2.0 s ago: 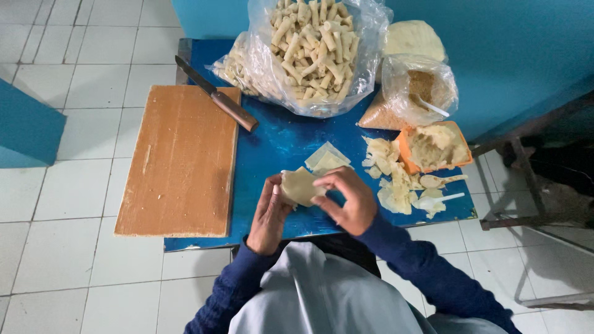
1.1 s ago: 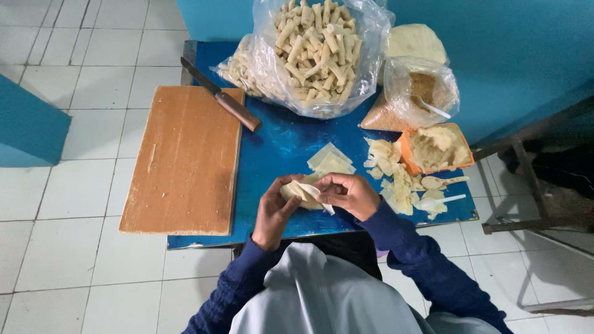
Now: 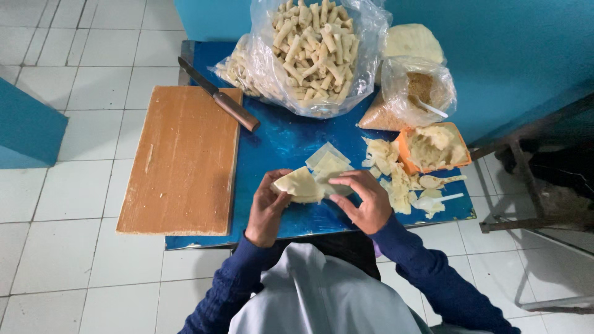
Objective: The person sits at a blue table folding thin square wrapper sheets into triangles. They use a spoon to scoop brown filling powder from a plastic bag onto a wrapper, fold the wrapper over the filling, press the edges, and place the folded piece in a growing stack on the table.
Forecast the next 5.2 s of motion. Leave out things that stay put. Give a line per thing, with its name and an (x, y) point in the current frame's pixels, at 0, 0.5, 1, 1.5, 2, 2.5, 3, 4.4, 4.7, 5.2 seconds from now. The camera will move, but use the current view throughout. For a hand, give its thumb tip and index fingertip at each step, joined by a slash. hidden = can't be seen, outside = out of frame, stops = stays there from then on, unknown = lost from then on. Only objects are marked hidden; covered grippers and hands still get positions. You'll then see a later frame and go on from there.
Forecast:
thick stack of pale wrappers: (300, 186) (306, 199) (276, 199) (276, 199) (276, 199) (276, 199) (276, 199) (276, 199) (276, 199) (281, 200)
thin translucent wrapper sheet: hidden (323, 181) (324, 187) (321, 194) (324, 197) (326, 202) (322, 198) (324, 206) (342, 171) (334, 186)
left hand: (292, 190)/(289, 172) (304, 190)/(304, 181) (287, 191)/(271, 166) (318, 195)/(320, 195) (318, 195)/(320, 193) (326, 196)/(322, 192) (324, 194)/(317, 194) (315, 197)/(313, 191) (279, 193)/(270, 170) (279, 199)/(268, 180)
right hand: (331, 198)/(332, 183) (332, 177)/(330, 181) (334, 183)/(327, 183) (327, 199)/(334, 187) (338, 184)/(339, 185) (338, 187)/(336, 182) (331, 195)/(323, 185) (329, 207)/(329, 210) (350, 176)/(351, 176) (341, 202)/(334, 193)

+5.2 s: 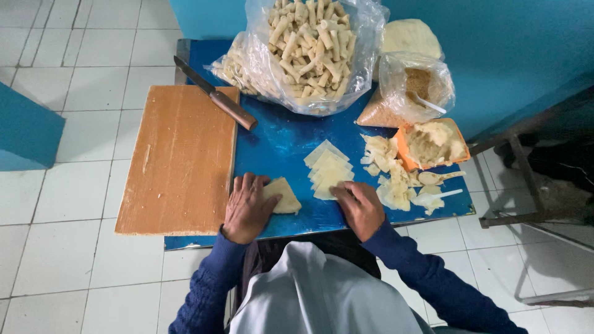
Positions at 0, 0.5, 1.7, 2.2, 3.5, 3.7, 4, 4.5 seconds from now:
thick stack of pale wrappers: (280, 197) (282, 197) (307, 182) (309, 187) (314, 186) stops
left hand: (278, 197)/(267, 178) (279, 187)/(273, 183) (306, 188)/(307, 164) (310, 188)/(310, 166) (314, 189)/(317, 165) (315, 191)/(317, 164) stops
right hand: (340, 199)/(333, 190) (293, 216)/(292, 196) (314, 182)/(320, 178) (319, 181)/(319, 178) (316, 188)/(321, 184) (319, 188)/(322, 184) stops

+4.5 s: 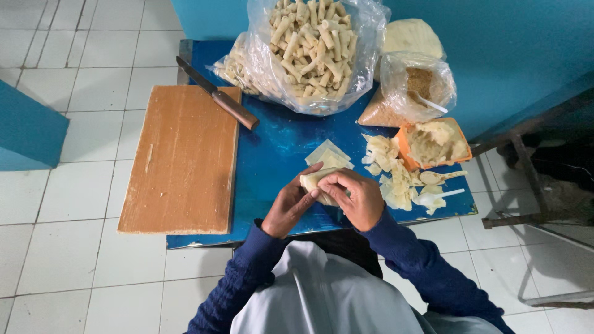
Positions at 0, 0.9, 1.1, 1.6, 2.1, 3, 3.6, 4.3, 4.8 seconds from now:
thick stack of pale wrappers: (319, 182) (318, 181) (316, 185) (319, 187) (300, 186) (281, 184) (313, 186) (317, 190) (308, 193)
thin translucent wrapper sheet: hidden hidden (329, 184) (337, 186) (345, 186) (335, 192) hidden hidden hidden
left hand: (318, 193)/(321, 164) (315, 189)/(319, 166) (312, 187)/(318, 166) (312, 189)/(314, 164) (288, 189)/(294, 170) (268, 190)/(269, 167) (305, 190)/(305, 168) (320, 197)/(316, 173) (306, 194)/(306, 172)
right hand: (324, 185)/(324, 182) (326, 187)/(328, 182) (335, 183)/(337, 180) (345, 181)/(348, 176) (369, 178)/(368, 177) (333, 212)/(326, 205) (328, 201)/(331, 187) (330, 194)/(329, 193) (355, 177)/(353, 180)

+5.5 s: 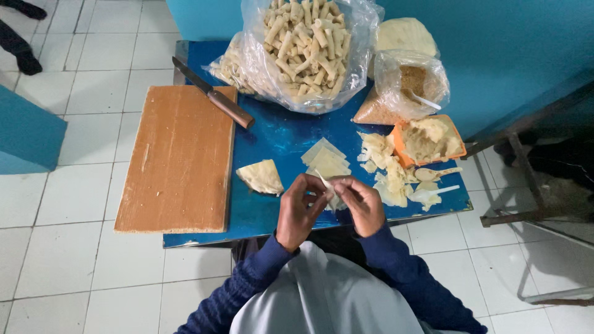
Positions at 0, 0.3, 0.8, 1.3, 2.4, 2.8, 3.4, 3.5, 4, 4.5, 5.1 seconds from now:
thin translucent wrapper sheet: (328, 187) (324, 186) (327, 188) (330, 190) (335, 188) (335, 188) (333, 186) (335, 186) (341, 181) (331, 192) (329, 192)
left hand: (331, 195)/(322, 187) (321, 189)/(322, 186) (316, 186)/(321, 186) (322, 190)/(325, 187) (332, 192)/(325, 186) (328, 187)/(327, 184) (324, 188)/(328, 191) (325, 188)/(329, 191) (330, 198)/(331, 195) stops
right hand: (340, 187)/(331, 185) (331, 192)/(330, 180) (335, 186)/(333, 180) (338, 187)/(339, 182) (342, 188)/(340, 186) (340, 186)/(339, 189) (341, 182)/(340, 177) (337, 190)/(340, 172) (352, 174)/(353, 170) (336, 195)/(338, 186) (338, 191)/(336, 185)

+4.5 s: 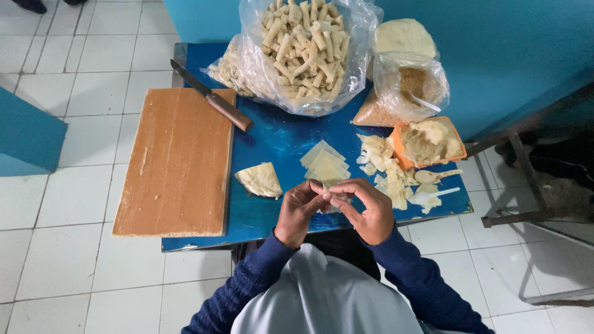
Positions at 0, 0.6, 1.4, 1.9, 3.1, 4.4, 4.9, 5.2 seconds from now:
thin translucent wrapper sheet: (330, 195) (329, 194) (330, 195) (330, 197) (334, 193) (345, 190) (329, 195) (330, 197)
torn translucent wrapper sheet: hidden hidden hidden hidden hidden (287, 202) (266, 209) (290, 202)
left hand: (328, 195)/(326, 195) (328, 197)/(327, 194) (329, 199)/(325, 197) (330, 201)/(325, 199) (326, 196)/(324, 195) (272, 195)/(271, 191) (259, 205)/(263, 197) (272, 195)/(271, 192)
right hand: (336, 197)/(338, 188) (338, 193)/(336, 187) (339, 197)/(338, 193) (339, 197)/(337, 192) (342, 188)/(335, 189) (373, 184)/(369, 181) (328, 209)/(327, 203) (321, 219)/(321, 206)

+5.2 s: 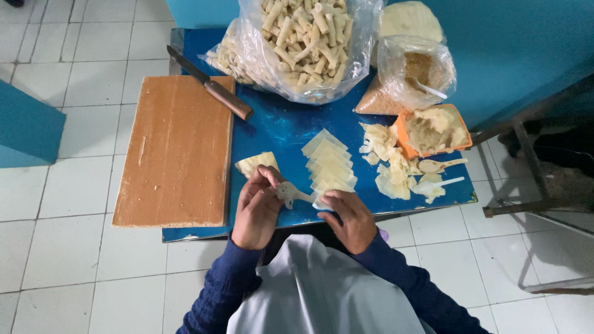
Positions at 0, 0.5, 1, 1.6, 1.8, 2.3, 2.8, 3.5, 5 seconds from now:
torn translucent wrapper sheet: (292, 194) (334, 205) (336, 221) (332, 201) (332, 201) (331, 201) (338, 209) (337, 201) (339, 201)
left hand: (274, 187)/(272, 184) (313, 202)/(318, 192) (319, 217)/(318, 212) (317, 201)/(318, 189) (316, 204)/(313, 185) (317, 203)/(318, 189) (323, 206)/(316, 192) (338, 228)/(340, 201) (338, 230)/(342, 202)
right hand: (323, 211)/(324, 198) (345, 194)/(343, 194) (344, 220)/(351, 214) (342, 200)/(349, 187) (342, 203)/(347, 186) (341, 201)/(342, 185) (350, 207)/(351, 200) (354, 192)/(356, 177) (430, 160)/(436, 151)

